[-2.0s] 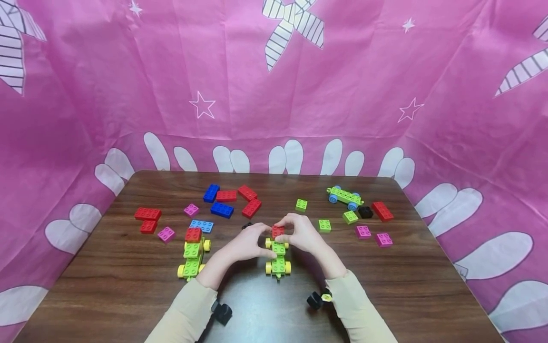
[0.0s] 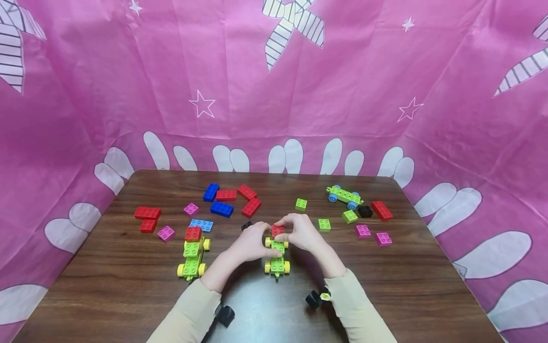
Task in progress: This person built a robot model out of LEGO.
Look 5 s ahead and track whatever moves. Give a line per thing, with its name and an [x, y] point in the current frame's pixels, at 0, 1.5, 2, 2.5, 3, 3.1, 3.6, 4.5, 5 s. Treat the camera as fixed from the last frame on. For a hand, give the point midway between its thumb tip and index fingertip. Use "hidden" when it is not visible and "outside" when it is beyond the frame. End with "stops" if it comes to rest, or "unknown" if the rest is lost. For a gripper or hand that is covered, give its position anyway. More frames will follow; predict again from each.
small red square brick: [278, 231] [279, 230] [279, 231] [279, 232] [290, 232] [295, 231] [318, 233] [342, 233] [343, 235]
lime green brick car with yellow wheels: [277, 255] [278, 256] [278, 256] [278, 257] [288, 258] [293, 258] [316, 259] [342, 259] [343, 260]
left hand: [282, 244] [282, 243] [281, 243] [282, 246] [294, 246] [298, 247] [323, 249] [350, 253] [350, 254]
right hand: [280, 234] [279, 234] [280, 236] [281, 236] [292, 236] [297, 237] [322, 238] [348, 240] [349, 241]

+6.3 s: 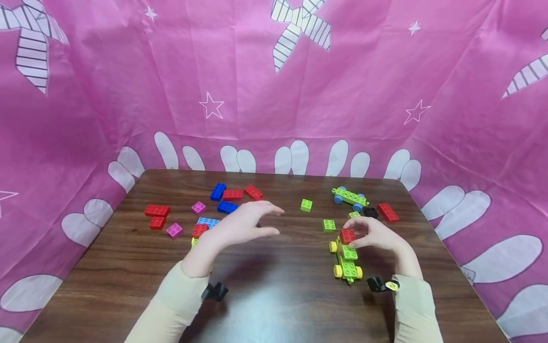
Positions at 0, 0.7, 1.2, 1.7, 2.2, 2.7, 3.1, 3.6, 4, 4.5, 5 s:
light blue flat brick: [208, 223] [208, 223] [208, 223] [208, 223] [208, 223] [210, 223] [210, 223] [210, 220] [209, 207] [215, 194] [241, 203]
left hand: [286, 224] [221, 202] [204, 209] [206, 216] [208, 223] [211, 224] [211, 224] [210, 222] [208, 209] [213, 197] [242, 206]
right hand: [354, 240] [355, 239] [356, 239] [356, 240] [355, 241] [356, 240] [355, 240] [355, 240] [356, 232] [342, 226] [319, 227]

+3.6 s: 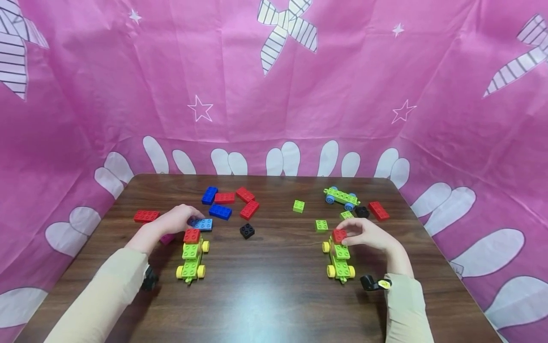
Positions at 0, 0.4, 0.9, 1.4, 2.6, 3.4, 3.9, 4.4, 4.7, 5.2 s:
light blue flat brick: [201, 224] [199, 211] [205, 198] [231, 206] [273, 245] [272, 263] [270, 271] [270, 277] stops
left hand: [201, 226] [199, 213] [204, 200] [233, 209] [276, 250] [272, 267] [268, 277] [268, 283] stops
right hand: [346, 239] [347, 231] [333, 225] [310, 228] [287, 250] [285, 268] [284, 277] [284, 284] stops

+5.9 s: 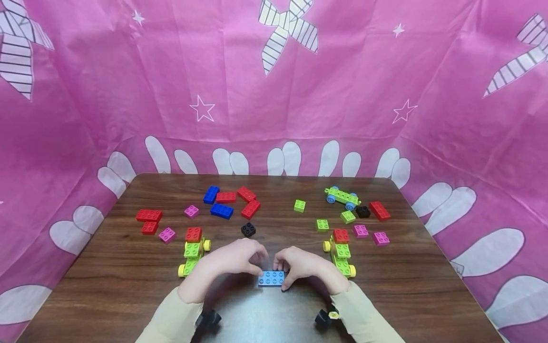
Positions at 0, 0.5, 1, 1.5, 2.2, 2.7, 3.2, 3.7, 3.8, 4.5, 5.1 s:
long red brick: [149, 215] [149, 215] [149, 215] [149, 215] [149, 215] [149, 216] [150, 215] [143, 211] [143, 207] [169, 195] [218, 216]
left hand: [269, 270] [237, 233] [169, 208] [145, 207] [144, 215] [148, 218] [149, 219] [142, 213] [142, 210] [170, 198] [221, 219]

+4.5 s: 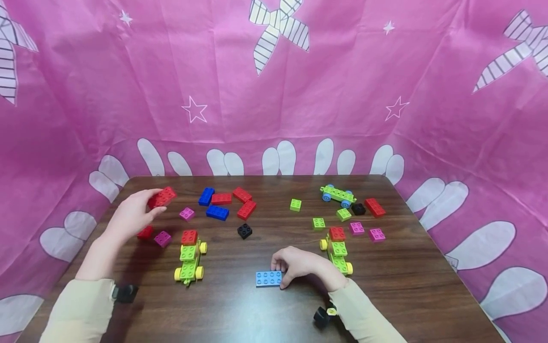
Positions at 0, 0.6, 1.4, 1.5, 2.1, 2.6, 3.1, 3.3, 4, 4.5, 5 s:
long red brick: [162, 198] [212, 218] [249, 256] [251, 259] [255, 272] stops
left hand: [165, 200] [217, 221] [254, 265] [256, 268] [259, 280] [260, 284] [260, 284] [261, 284] [266, 281] stops

